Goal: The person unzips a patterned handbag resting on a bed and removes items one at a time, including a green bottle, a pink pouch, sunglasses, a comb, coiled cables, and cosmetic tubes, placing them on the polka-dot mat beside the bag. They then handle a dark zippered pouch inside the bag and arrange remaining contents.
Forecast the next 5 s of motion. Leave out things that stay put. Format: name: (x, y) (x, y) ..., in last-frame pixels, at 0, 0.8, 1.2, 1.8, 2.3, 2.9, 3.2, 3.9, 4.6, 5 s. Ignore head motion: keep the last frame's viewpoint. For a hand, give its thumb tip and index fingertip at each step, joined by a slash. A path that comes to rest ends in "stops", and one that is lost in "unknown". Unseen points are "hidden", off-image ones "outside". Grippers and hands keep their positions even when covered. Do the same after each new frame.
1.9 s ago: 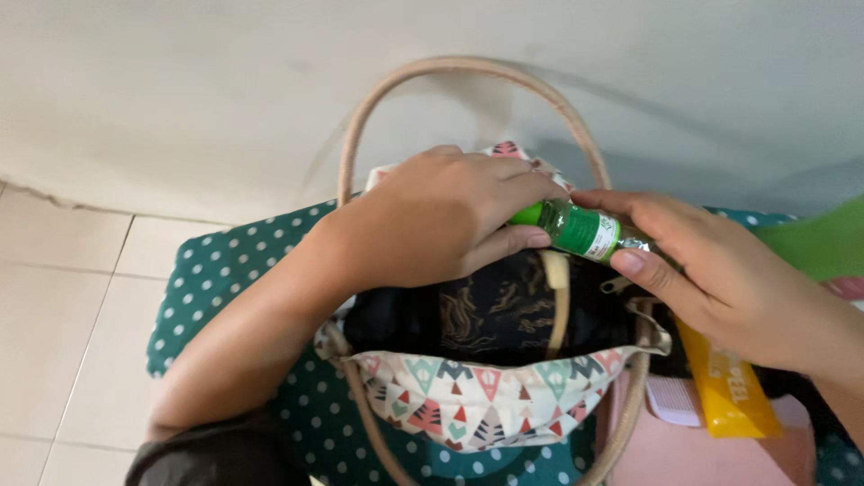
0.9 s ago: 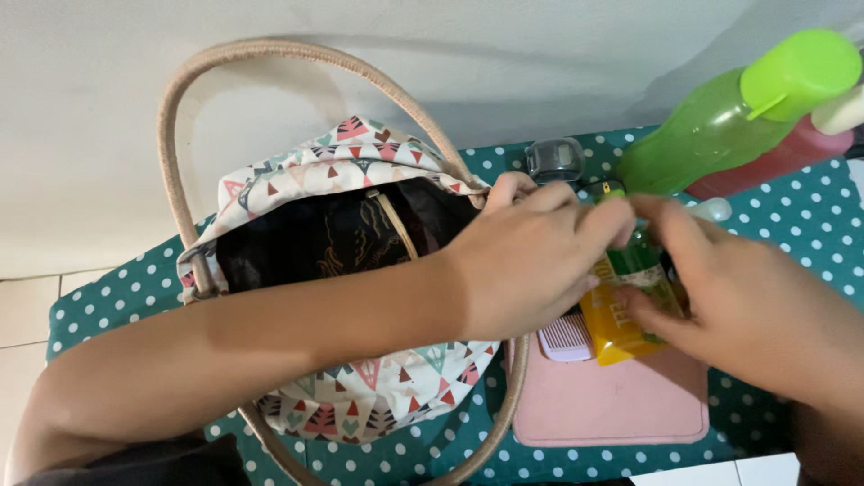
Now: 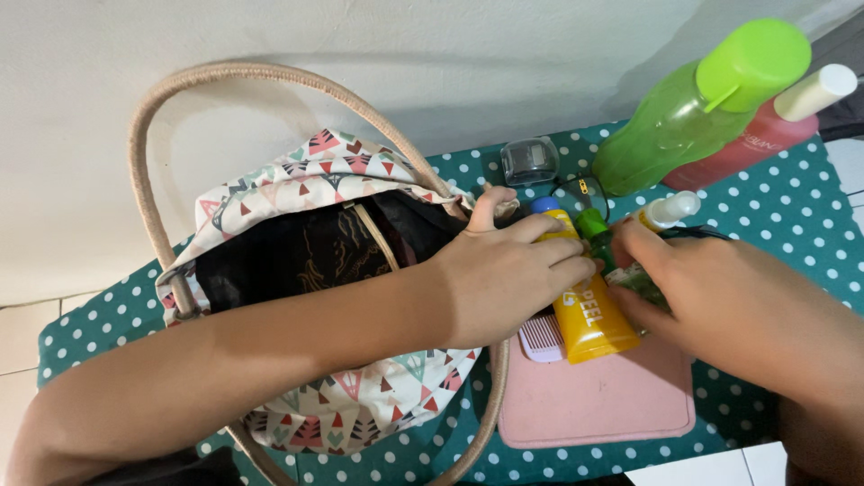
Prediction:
small green-capped bottle: (621, 267) hidden hidden (444, 276) (444, 276) (444, 276) hidden hidden hidden hidden
pink Casablanca spray bottle: hidden (398, 279) (398, 279) (386, 290) (396, 298) (501, 264) (602, 278) (620, 291) (618, 289) (608, 265)
patterned handbag: (328, 286) (347, 297) (357, 291) (357, 295) (357, 298) (342, 298) stops
left hand: (538, 284)/(586, 266) (355, 260)/(369, 255) (360, 302)/(387, 251) (358, 290)/(399, 228) (367, 302)/(413, 259) (427, 258)/(467, 196) (532, 224)/(593, 197) (576, 263)/(623, 231) (544, 277)/(641, 188) (399, 274)/(389, 263)
right hand: (614, 298)/(636, 258) (514, 323)/(497, 292) (470, 318)/(456, 284) (463, 340)/(410, 255) (458, 337)/(402, 304) (590, 360)/(516, 270) (654, 269)/(600, 234) (622, 315)/(597, 247) (619, 303)/(620, 244) (575, 326)/(550, 278)

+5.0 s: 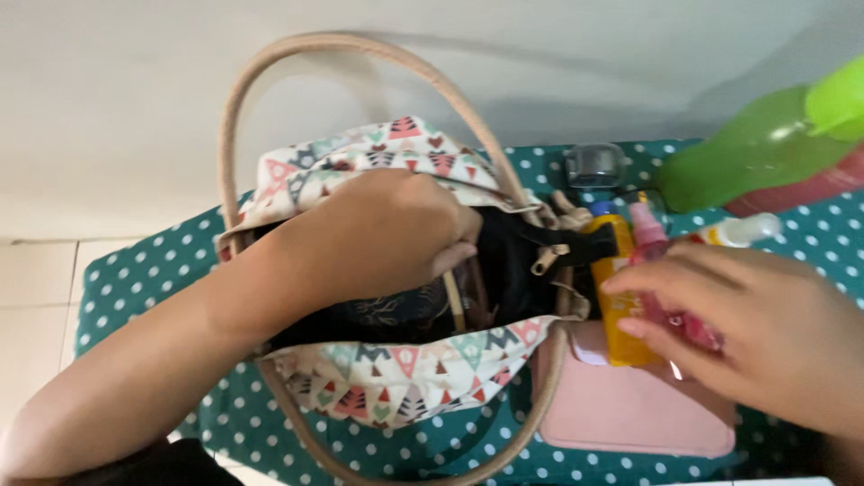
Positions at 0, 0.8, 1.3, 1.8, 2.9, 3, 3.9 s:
small black brush-like tool: hidden hidden hidden hidden (639, 277) (688, 289) (658, 304)
patterned handbag: (401, 277) (414, 271) (420, 275) (419, 271) (404, 272) (399, 269) (419, 267)
left hand: (464, 259)/(454, 246) (412, 314)/(447, 253) (389, 404)/(364, 366) (389, 411)/(375, 369) (439, 349)/(460, 291) (465, 340)/(485, 297) (644, 318)/(633, 298)
right hand: (638, 332)/(617, 281) (550, 308)/(553, 295) (483, 323)/(487, 272) (458, 362)/(442, 311) (688, 279)/(648, 263) (728, 294)/(699, 266) (698, 322)/(678, 299)

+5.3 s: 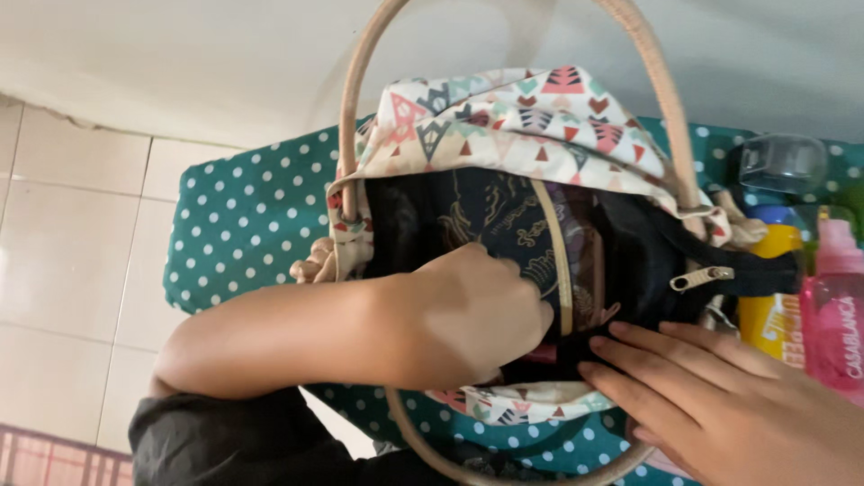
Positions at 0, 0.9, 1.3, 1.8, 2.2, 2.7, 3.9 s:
slim dark red cosmetic tube: (543, 355) (589, 323) (666, 356) outside (827, 300) (753, 275) (711, 261)
patterned handbag: (520, 254) (521, 251) (510, 247) (510, 247) (513, 245) (498, 244) (508, 255)
left hand: (495, 357)/(507, 331) (551, 352)/(545, 320) (607, 373)/(647, 322) (706, 358)/(797, 307) (709, 312)/(719, 287) (697, 311)/(673, 287) (669, 306)/(724, 287)
right hand: (637, 439)/(594, 365) (651, 403)/(649, 364) (673, 383)/(691, 331) outside (861, 255)/(854, 227) (773, 234)/(766, 209) (788, 247)/(738, 178)

